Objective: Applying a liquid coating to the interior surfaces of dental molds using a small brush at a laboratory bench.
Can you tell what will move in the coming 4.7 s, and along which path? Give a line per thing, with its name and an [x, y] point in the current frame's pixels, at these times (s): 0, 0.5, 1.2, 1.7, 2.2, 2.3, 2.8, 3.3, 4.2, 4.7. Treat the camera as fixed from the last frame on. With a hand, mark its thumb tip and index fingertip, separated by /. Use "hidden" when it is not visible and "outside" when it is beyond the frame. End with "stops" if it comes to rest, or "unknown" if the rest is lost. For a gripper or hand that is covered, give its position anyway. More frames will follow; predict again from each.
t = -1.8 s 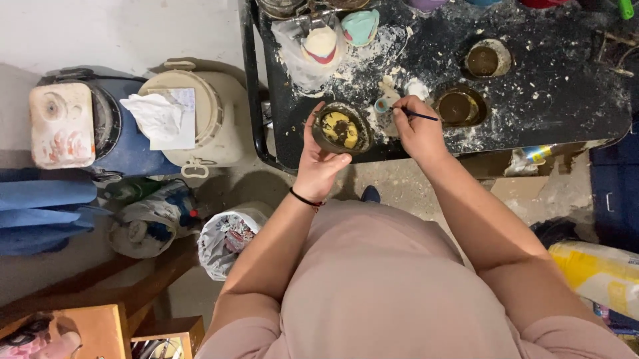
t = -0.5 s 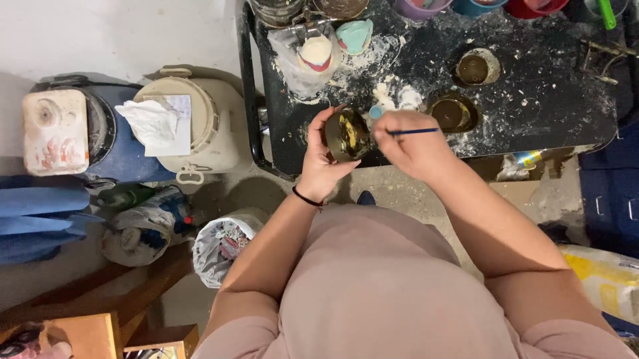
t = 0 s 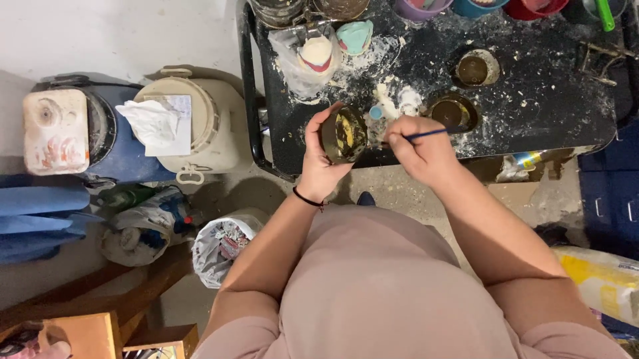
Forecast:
small blue-handled paintbrush: [411, 137] [378, 142] [411, 112] [407, 110] [405, 130] [416, 125] [408, 133] [413, 140] [425, 130] [398, 132]
brass dental flask with yellow residue: [342, 134] [358, 152] [340, 138] [346, 137] [352, 137] [352, 138] [357, 137] [355, 131] [351, 130] [367, 137]
left hand: [360, 151]/[331, 110] [371, 166]/[352, 126] [313, 144]/[330, 125] [334, 154]/[328, 122] [347, 154]/[336, 112] [346, 154]/[336, 113] [356, 154]/[343, 108] [359, 155]/[339, 104] [358, 158]/[334, 103] [365, 167]/[345, 107]
right hand: [391, 137]/[388, 144] [360, 182]/[366, 136] [399, 109]/[391, 103] [395, 110]/[390, 109] [379, 132]/[381, 138] [384, 123]/[378, 124] [379, 130]/[375, 132] [386, 126]/[378, 133] [391, 125]/[389, 131] [367, 164]/[387, 124]

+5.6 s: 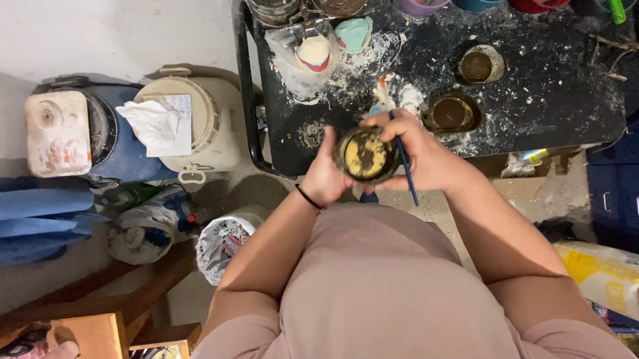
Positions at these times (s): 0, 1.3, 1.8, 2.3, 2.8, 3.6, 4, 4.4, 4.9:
small blue-handled paintbrush: [399, 144] [431, 121] [408, 138] [418, 133] [432, 131] [408, 150] [438, 161] [414, 158] [546, 114]
brass dental flask with yellow residue: [366, 155] [350, 143] [354, 146] [353, 147] [356, 150] [358, 145] [353, 139] [388, 151] [523, 118]
left hand: [328, 127]/[374, 131] [325, 135]/[339, 121] [335, 135]/[347, 123] [336, 137]/[344, 124] [344, 136]/[362, 124] [351, 148]/[349, 113] [347, 150]/[347, 109] [374, 169]/[382, 125] [432, 170]/[456, 144]
right hand: [371, 186]/[380, 136] [400, 115]/[390, 119] [377, 140]/[383, 149] [390, 134]/[392, 144] [398, 126]/[395, 135] [382, 139]/[379, 143] [405, 153]/[401, 159] [373, 180]/[408, 148] [516, 146]/[543, 106]

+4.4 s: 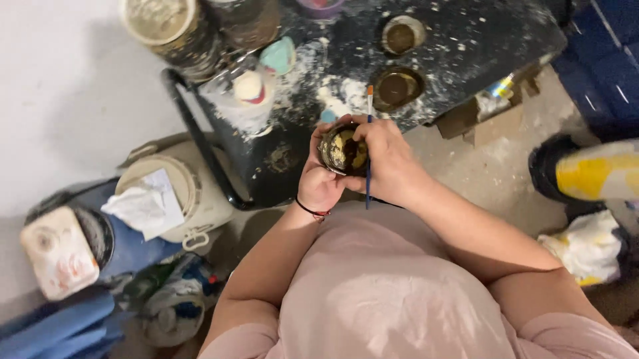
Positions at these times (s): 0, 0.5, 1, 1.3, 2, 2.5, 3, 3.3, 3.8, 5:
small blue-handled paintbrush: [369, 147] [479, 54] [434, 25] [406, 31] [369, 110] [353, 121] [353, 119] [360, 112] [351, 165] [352, 124]
brass dental flask with yellow residue: [344, 150] [461, 66] [464, 58] stops
brass dental flask with white-crusted wall: [402, 36] [402, 36] [402, 36] [400, 41] [291, 162] [288, 169] [301, 164] [304, 162] [318, 166] [299, 163]
left hand: [338, 171]/[329, 128] [397, 148]/[407, 116] [411, 139]/[425, 110] [406, 135]/[398, 101] [246, 162]/[290, 128] [258, 148]/[292, 147] [273, 146]/[295, 140] [275, 144]/[304, 143] [288, 150]/[320, 142] [269, 144]/[302, 154]
right hand: [343, 181]/[360, 140] [467, 93]/[473, 49] [431, 62]/[422, 27] [415, 63]/[395, 27] [349, 110]/[342, 105] [341, 118]/[336, 118] [339, 115]/[335, 116] [346, 113]/[339, 112] [321, 174]/[327, 181] [337, 120]/[334, 119]

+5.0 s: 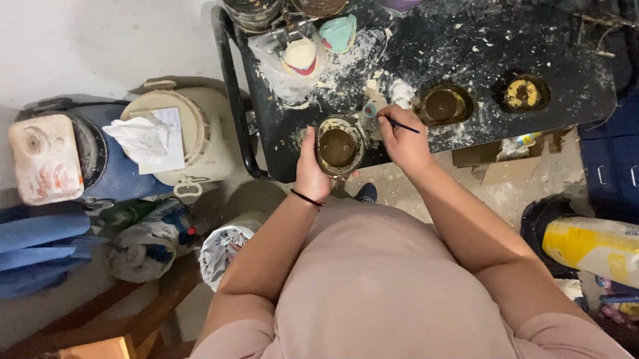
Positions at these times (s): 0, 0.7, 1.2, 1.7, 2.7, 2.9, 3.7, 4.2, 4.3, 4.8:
small blue-handled paintbrush: [396, 124] [433, 122] [399, 160] [409, 173] [416, 164] [414, 167] [397, 117] [428, 116] [388, 155] [388, 151]
brass dental flask with white-crusted wall: [338, 147] [340, 149] [355, 155] [359, 153] [355, 148] [357, 147] [334, 143] [338, 140] [346, 143] [354, 149]
left hand: [316, 117]/[342, 139] [319, 122]/[346, 142] [335, 130]/[357, 127] [340, 129]/[362, 125] [333, 124]/[354, 126] [334, 122]/[359, 123] [313, 127]/[331, 122] [307, 125]/[321, 125] [320, 122]/[340, 120] [337, 124]/[358, 124]
right hand: [383, 115]/[380, 113] [406, 110]/[396, 109] [373, 149]/[364, 148] [384, 163]/[384, 170] [385, 164]/[381, 173] [379, 165]/[378, 175] [384, 113]/[381, 113] [403, 107]/[393, 107] [365, 150]/[358, 152] [355, 153]/[348, 158]

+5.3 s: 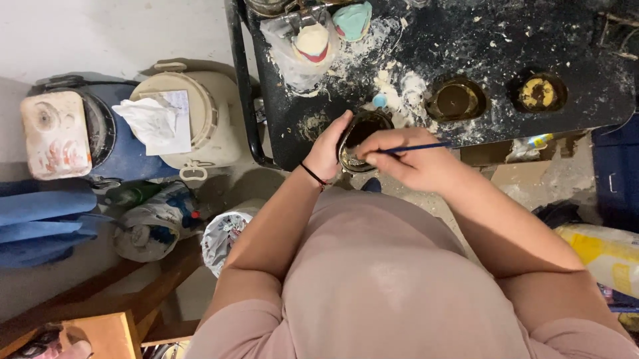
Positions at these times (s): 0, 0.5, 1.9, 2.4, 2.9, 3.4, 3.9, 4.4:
small blue-handled paintbrush: [401, 150] [414, 151] [409, 106] [416, 105] [416, 124] [425, 125] [433, 120] [397, 127]
brass dental flask with white-crusted wall: [363, 141] [364, 137] [349, 120] [353, 118] [360, 121] [361, 120] [362, 120] [370, 133]
left hand: [341, 112]/[357, 115] [348, 110]/[367, 114] [339, 132]/[331, 94] [353, 143]/[335, 93] [366, 147]/[345, 89] [368, 152]/[349, 91] [374, 153]/[353, 91] [379, 158]/[347, 88]
right hand: [366, 148]/[359, 159] [383, 157]/[378, 164] [393, 100]/[391, 97] [396, 100]/[392, 95] [385, 114]/[382, 116] [391, 116]/[386, 120] [403, 111]/[397, 119] [365, 170]/[383, 120]

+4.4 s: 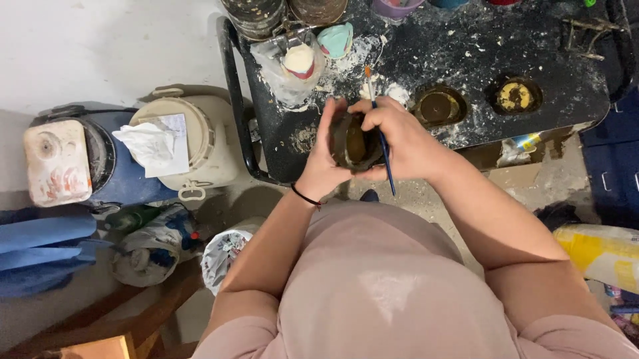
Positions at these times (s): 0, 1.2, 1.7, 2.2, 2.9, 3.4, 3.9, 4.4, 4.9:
small blue-handled paintbrush: [380, 133] [395, 106] [396, 105] [398, 121] [406, 133] [398, 141] [406, 134] [393, 137] [364, 153]
brass dental flask with white-crusted wall: [356, 141] [338, 134] [339, 132] [349, 136] [349, 132] [349, 130] [347, 126] [350, 131] [343, 163]
left hand: [367, 165]/[333, 100] [325, 144]/[329, 136] [325, 136]/[332, 119] [341, 139]/[340, 116] [349, 148]/[340, 108] [352, 151]/[337, 102] [350, 152]/[333, 99] [355, 156]/[338, 98] [325, 138]/[350, 135]
right hand: [354, 175]/[366, 127] [382, 103]/[378, 106] [379, 104]/[377, 105] [367, 115]/[363, 118] [377, 126]/[376, 131] [370, 129]/[367, 134] [378, 132]/[380, 137] [359, 155]/[370, 114] [352, 187]/[339, 153]

